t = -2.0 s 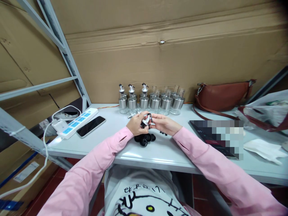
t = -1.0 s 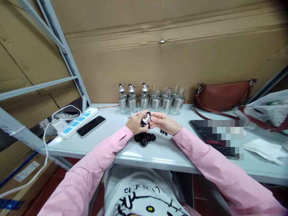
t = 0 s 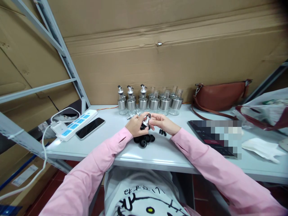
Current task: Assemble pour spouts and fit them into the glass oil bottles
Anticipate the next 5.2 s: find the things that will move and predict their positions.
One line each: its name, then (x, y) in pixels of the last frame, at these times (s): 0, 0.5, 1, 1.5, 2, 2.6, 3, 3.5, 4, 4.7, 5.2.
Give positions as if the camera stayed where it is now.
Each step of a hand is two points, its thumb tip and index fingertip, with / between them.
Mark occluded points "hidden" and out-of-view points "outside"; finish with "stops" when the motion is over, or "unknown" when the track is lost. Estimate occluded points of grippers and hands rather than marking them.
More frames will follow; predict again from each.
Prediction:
assembled silver and black pour spout: (146, 121) (147, 120) (147, 121) (148, 119) (146, 120) (146, 120) (146, 120) (147, 121) (146, 119) (159, 107) (166, 103)
left hand: (147, 129)/(149, 114) (150, 128)/(149, 113) (151, 128)/(148, 113) (151, 127)/(150, 114) (149, 125)/(148, 112) (148, 125)/(149, 114) (148, 125)/(149, 113) (150, 127)/(149, 116) (150, 126)/(149, 112) (152, 106)/(152, 96) (155, 105)/(160, 100)
right hand: (148, 121)/(147, 122) (148, 121)/(146, 121) (148, 122)/(148, 121) (149, 121)/(148, 121) (151, 119)/(146, 118) (151, 120)/(146, 118) (151, 120)/(146, 118) (150, 122)/(147, 121) (148, 123)/(145, 120) (163, 106)/(160, 105) (171, 99)/(166, 99)

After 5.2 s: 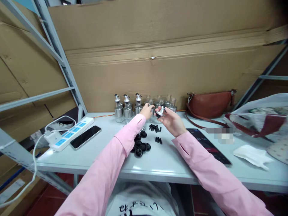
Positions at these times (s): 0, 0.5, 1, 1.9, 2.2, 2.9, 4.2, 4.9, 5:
assembled silver and black pour spout: (160, 112) (164, 110) (173, 110) (159, 113) (157, 113) (156, 116) (152, 86) (149, 98) (150, 99)
glass oil bottle with steel sleeve: (151, 112) (152, 112) (161, 128) (156, 144) (155, 143) (154, 142) (153, 108) (150, 113) (150, 114)
left hand: (151, 113)/(155, 108) (154, 114)/(157, 106) (165, 127)/(165, 115) (162, 141)/(161, 133) (163, 141)/(160, 132) (163, 142)/(154, 115) (159, 105)/(160, 99) (152, 112)/(156, 106) (152, 112)/(156, 106)
right hand: (165, 108)/(159, 108) (169, 107)/(165, 106) (177, 105)/(176, 104) (164, 111)/(164, 112) (163, 111)/(163, 101) (158, 115)/(156, 105) (168, 106)/(166, 104) stops

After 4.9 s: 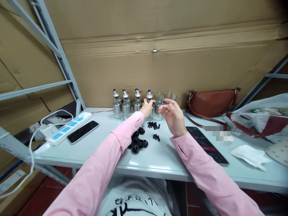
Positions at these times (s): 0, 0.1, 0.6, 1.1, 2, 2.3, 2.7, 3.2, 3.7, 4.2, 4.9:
silver spout body: hidden hidden hidden hidden (132, 122) (140, 121) (141, 120) (144, 118) (145, 119) (144, 123) (144, 122)
left hand: (151, 108)/(156, 103) (152, 108)/(156, 103) (146, 111)/(152, 108) (130, 124)/(132, 123) (133, 127)/(131, 127) (140, 123)/(138, 125) (142, 124)/(139, 125) (140, 124)/(143, 124) (144, 128)/(140, 118) (147, 135)/(142, 125) (146, 134)/(141, 126)
right hand: (169, 104)/(166, 101) (169, 104)/(165, 101) (167, 105)/(164, 103) (159, 109)/(158, 107) (158, 110)/(157, 108) (153, 113)/(153, 112) (145, 122)/(145, 123) (147, 118)/(147, 118) (149, 117)/(149, 118) (146, 120)/(147, 123) (149, 131)/(149, 130)

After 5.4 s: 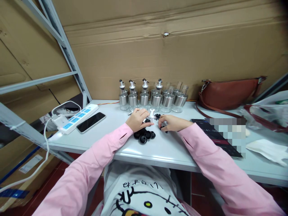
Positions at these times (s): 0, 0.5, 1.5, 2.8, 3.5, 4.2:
small black spout cap: (162, 127) (156, 116) (156, 110) (157, 110) (157, 111) (158, 113)
right hand: (163, 129)/(159, 129) (158, 119)/(159, 118) (157, 111)/(158, 108) (159, 108)/(155, 107) (157, 111)/(153, 112) (158, 112)/(153, 113)

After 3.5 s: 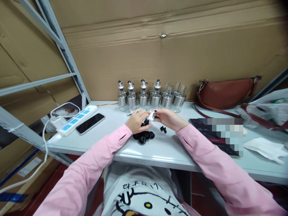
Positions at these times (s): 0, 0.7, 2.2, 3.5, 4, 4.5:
silver spout body: (151, 116) (152, 117) (156, 110) stops
small black spout cap: (155, 111) (156, 113) (160, 105) stops
black spout stopper with tube: hidden hidden (141, 123) (145, 115) (147, 116) (148, 115)
left hand: (152, 125)/(149, 118) (152, 126)/(151, 118) (142, 123)/(143, 123) (144, 116)/(143, 116) (146, 116)/(146, 115) (145, 115)/(147, 115)

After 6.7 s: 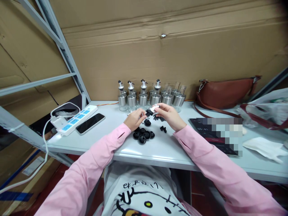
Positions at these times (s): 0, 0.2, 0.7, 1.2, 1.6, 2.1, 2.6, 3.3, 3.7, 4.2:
silver spout body: (154, 110) (154, 110) (152, 113) (149, 112) stops
left hand: (146, 116)/(144, 117) (145, 117)/(144, 117) (146, 122)/(150, 110) (145, 121)/(147, 112) (146, 121)/(146, 114) (147, 122)/(147, 114) (147, 122)/(148, 115) (146, 119)/(151, 111) (145, 118)/(148, 111) (148, 121)/(145, 119)
right hand: (155, 109)/(153, 108) (154, 110)/(153, 109) (152, 112)/(151, 112) (150, 119)/(150, 110) (150, 121)/(149, 113) (151, 121)/(150, 115) (151, 122)/(151, 116) (152, 119)/(149, 111) (151, 118)/(148, 113) (151, 120)/(146, 113)

